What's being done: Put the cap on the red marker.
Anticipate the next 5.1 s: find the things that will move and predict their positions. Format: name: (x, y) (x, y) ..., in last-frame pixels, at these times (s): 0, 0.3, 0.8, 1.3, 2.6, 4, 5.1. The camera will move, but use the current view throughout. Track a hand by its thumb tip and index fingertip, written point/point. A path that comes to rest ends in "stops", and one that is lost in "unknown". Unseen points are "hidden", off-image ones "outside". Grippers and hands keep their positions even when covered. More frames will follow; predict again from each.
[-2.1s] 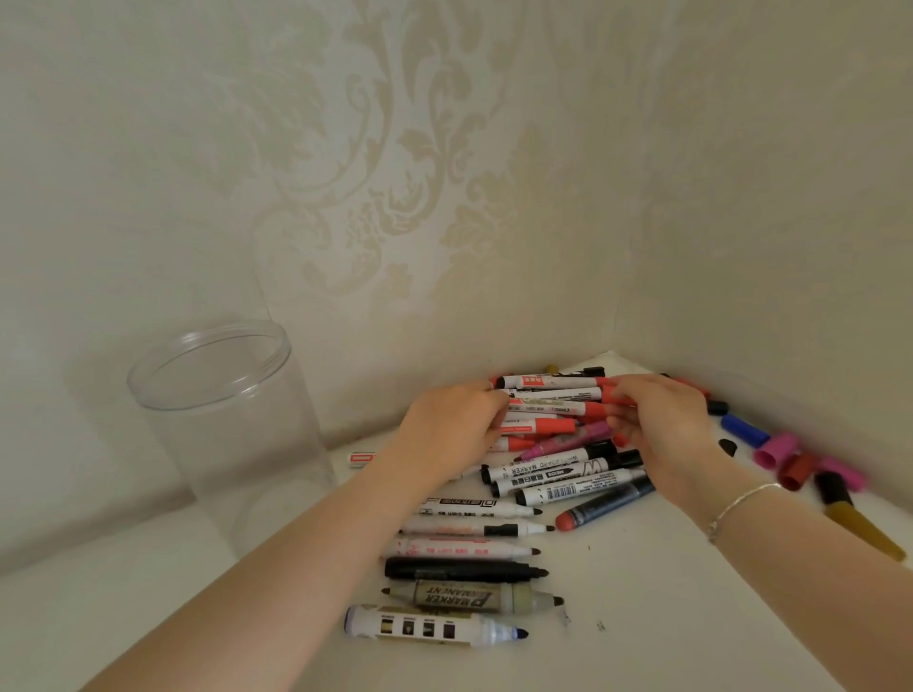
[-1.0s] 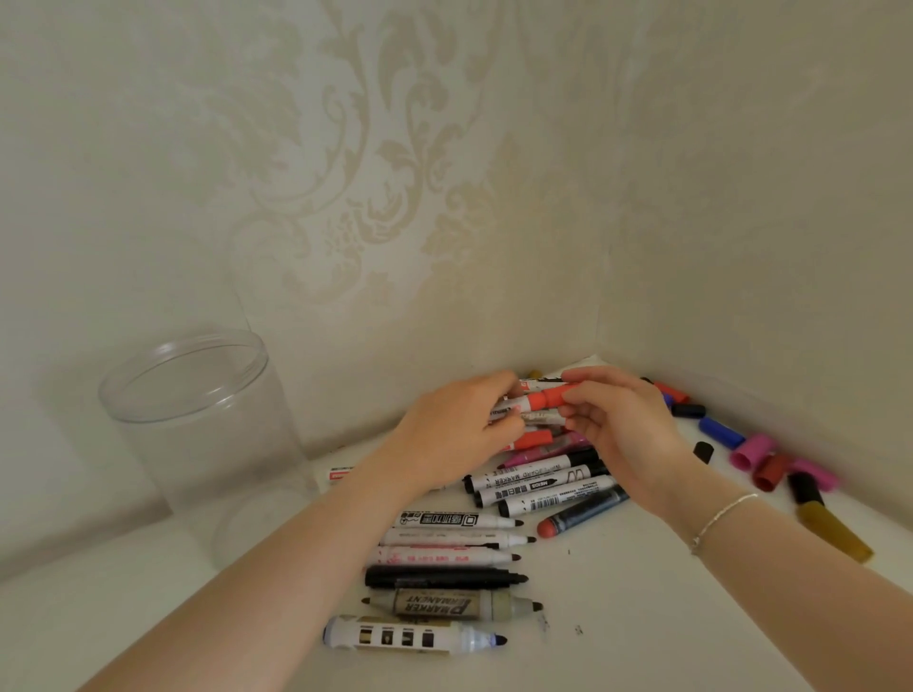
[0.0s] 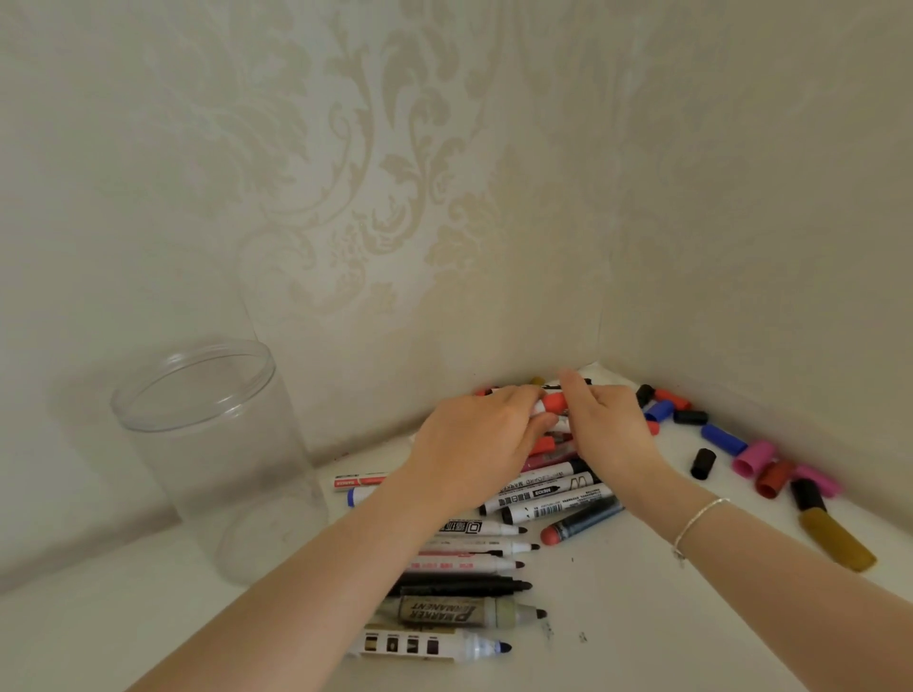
white marker with red label: (539, 407) (543, 404) (517, 408) (534, 404) (534, 393) (540, 369) (563, 373)
red marker cap: (558, 402) (558, 402) (564, 409) (576, 406) (574, 389) (573, 358) (603, 364)
left hand: (554, 407)/(544, 393) (555, 407)/(542, 399) (522, 413)/(535, 392) (540, 404)/(540, 396) (541, 404)/(545, 394) (544, 378)/(540, 362) (497, 407)/(497, 404)
right hand: (562, 372)/(572, 419) (563, 379)/(570, 419) (672, 386)/(653, 375) (613, 422)/(594, 407) (614, 403)/(602, 379) (606, 380)/(584, 366) (589, 397)/(562, 387)

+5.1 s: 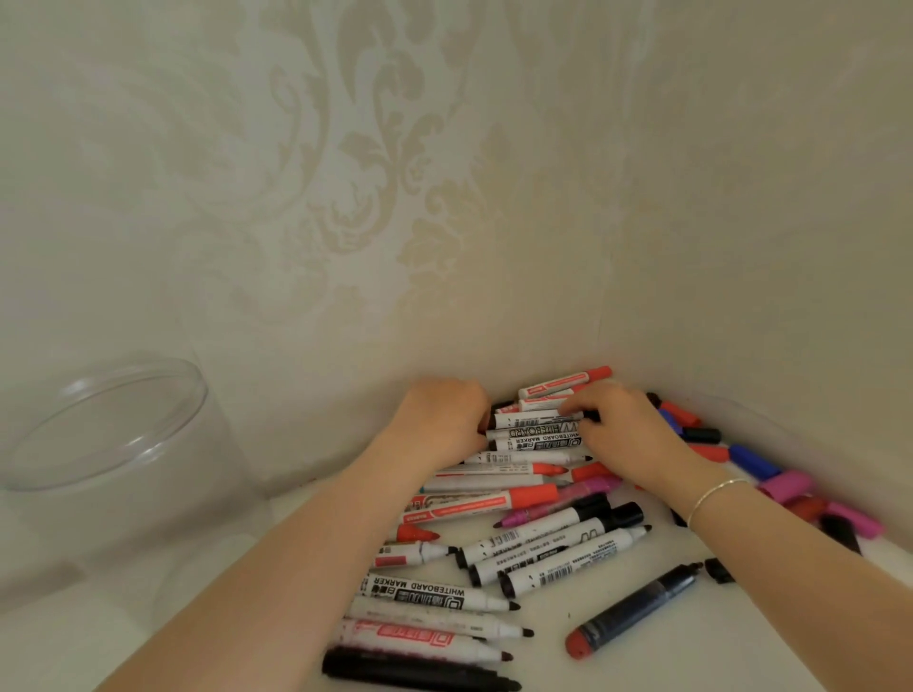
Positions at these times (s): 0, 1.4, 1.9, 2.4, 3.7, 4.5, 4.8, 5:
white marker with black lettering: hidden (725, 403) (786, 428) (812, 398) (761, 352) (551, 358) (595, 327) (598, 361)
black marker cap: (681, 509) (681, 509) (680, 496) (675, 447) (642, 427) (529, 333) (613, 310) (617, 355)
left hand: (485, 425)/(485, 420) (619, 471)/(644, 460) (710, 510)/(695, 507) (684, 468)/(705, 439) (661, 395)/(691, 403) (552, 344)/(549, 332) (611, 321)/(601, 294) (608, 359)/(608, 342)
right hand: (588, 414)/(558, 401) (686, 387)/(695, 403) (734, 402)/(766, 420) (778, 365)/(779, 374) (687, 368)/(705, 398) (696, 414)/(686, 412) (696, 410)/(684, 403) (685, 431)/(667, 429)

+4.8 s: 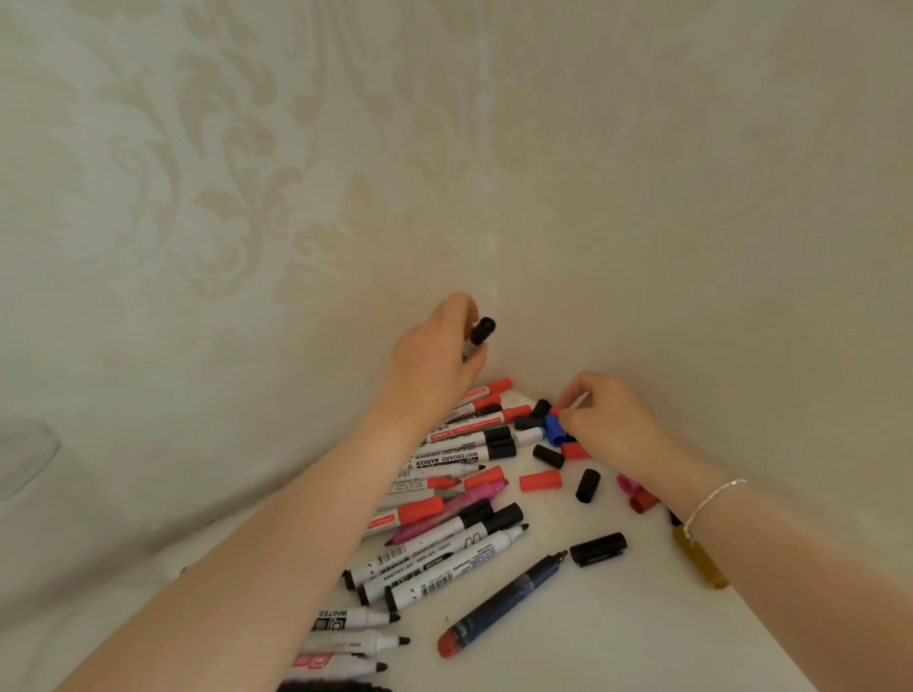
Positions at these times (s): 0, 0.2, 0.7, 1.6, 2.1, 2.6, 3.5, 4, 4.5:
white marker with black lettering: (468, 347) (485, 375) (434, 429) stops
black marker cap: (482, 330) (501, 368) (487, 404) stops
black-tipped whiteboard marker: (442, 471) (442, 471) (442, 471) (442, 471) (442, 471) (448, 463) (413, 471) (400, 472) (427, 427)
short black marker cap: (588, 485) (588, 485) (588, 485) (588, 485) (571, 455) (555, 425) (508, 383) (484, 388) (480, 385)
left hand: (484, 340)/(472, 316) (493, 373)/(495, 357) (446, 451)/(446, 448) (409, 465)/(427, 467) (419, 456)/(432, 450) (440, 457)/(441, 444) (439, 440)/(450, 446) (439, 432)/(451, 439) (471, 391)/(483, 377)
right hand: (563, 413)/(553, 407) (557, 432)/(542, 432) (569, 499)/(555, 493) (618, 450)/(608, 444) (577, 466)/(569, 450) (556, 438)/(545, 420) (510, 381)/(511, 359) (485, 387)/(487, 366) (487, 365)/(491, 367)

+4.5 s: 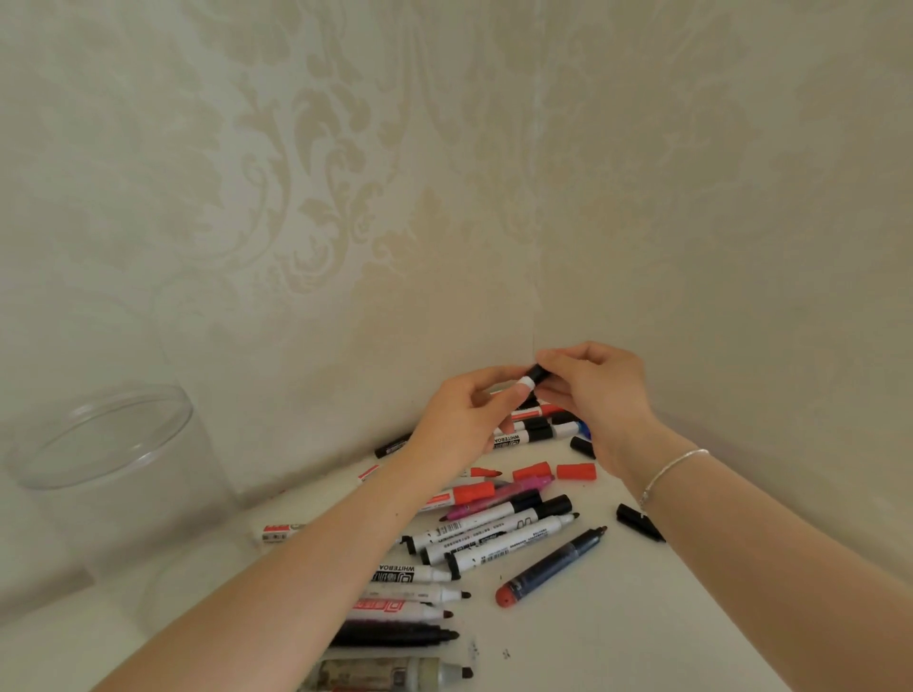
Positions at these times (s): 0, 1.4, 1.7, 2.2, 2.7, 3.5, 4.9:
black-tipped whiteboard marker: (511, 395) hidden hidden (555, 415) (528, 384) (512, 389) (576, 413)
short black marker cap: (538, 372) hidden hidden (628, 489) stops
black marker cap: (582, 447) (582, 447) (582, 447) (579, 443) (556, 371) (523, 388) hidden
left hand: (526, 379)/(535, 368) (576, 403)/(586, 422) (579, 404)/(554, 441) (546, 419)/(547, 434) (513, 393)/(522, 414) (519, 399)/(514, 422) (560, 415)/(565, 413)
right hand: (539, 358)/(543, 359) (569, 393)/(587, 409) (603, 408)/(620, 419) (579, 433)/(577, 427) (557, 366)/(543, 356) (526, 381)/(519, 375) (546, 391)/(552, 423)

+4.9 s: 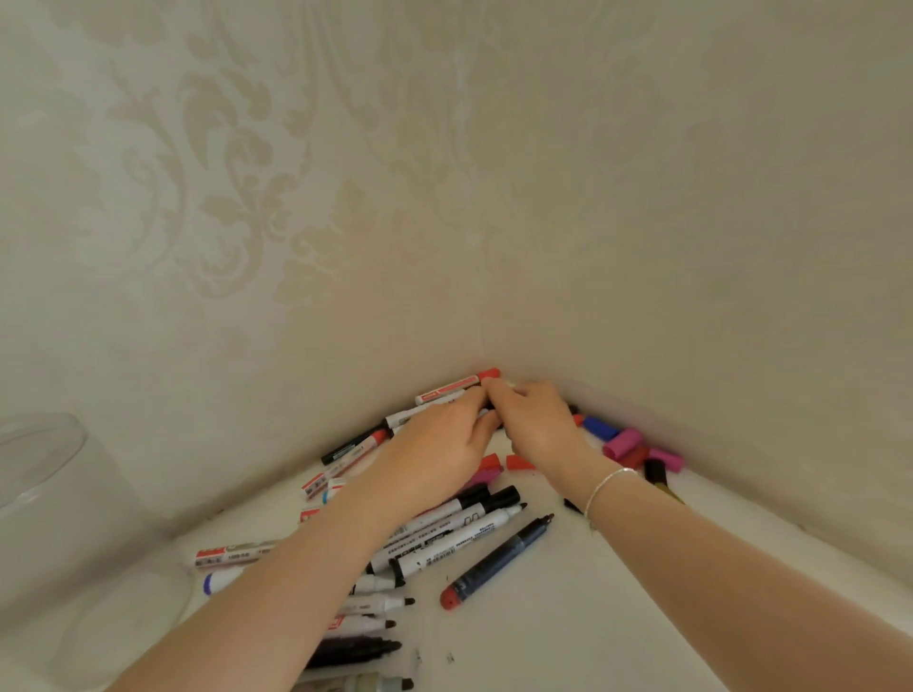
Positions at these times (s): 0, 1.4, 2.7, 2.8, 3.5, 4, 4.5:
black-tipped whiteboard marker: (484, 410) (504, 433) (481, 475) (481, 475) (415, 454) (453, 434) hidden
black marker cap: hidden (542, 420) (529, 403) (529, 404) (451, 395) (479, 429) (492, 451)
left hand: (499, 406)/(507, 404) (538, 426)/(548, 443) (519, 400)/(530, 439) (519, 403)/(540, 434) (444, 399)/(460, 383) (469, 433)/(466, 438) (479, 446)/(484, 431)
right hand: (487, 383)/(493, 415) (590, 496)/(570, 481) (619, 451)/(633, 441) (630, 451)/(635, 447) (608, 451)/(608, 451) (559, 458)/(562, 458) (561, 466)/(551, 459)

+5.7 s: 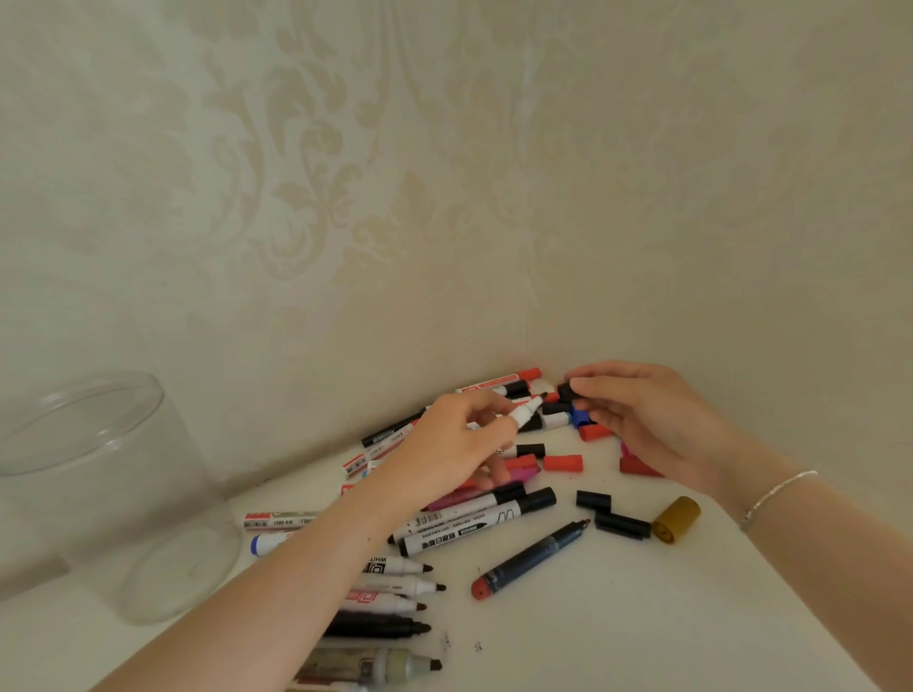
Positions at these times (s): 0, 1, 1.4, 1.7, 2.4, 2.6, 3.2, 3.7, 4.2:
white marker with black tip: (502, 428) (510, 420) (473, 410) (497, 422) (471, 437) stops
wide black marker cap: (566, 391) (545, 401) (508, 402) (528, 420) hidden hidden hidden hidden (524, 431)
white marker with red tip: (436, 463) (436, 463) (436, 463) (436, 463) (436, 463) (436, 463) (428, 462) (408, 408) (417, 392)
red marker cap: (519, 462) (519, 462) (519, 462) (519, 462) (519, 462) (519, 462) (518, 460) (507, 458) (495, 361)
left hand: (516, 419)/(526, 413) (538, 413)/(534, 426) (478, 408)/(485, 397) (494, 434)/(494, 425) (418, 426)/(431, 425) (397, 459)/(409, 456) (422, 464)/(422, 455) (410, 417)/(419, 402) (414, 392)/(436, 397)
right hand: (572, 389)/(561, 379) (549, 372)/(562, 415) (574, 408)/(564, 420) (571, 416)/(558, 420) (543, 433)/(520, 432) (517, 424)/(496, 426) (536, 452)/(511, 455) (501, 456)/(505, 445) (497, 353)/(496, 341)

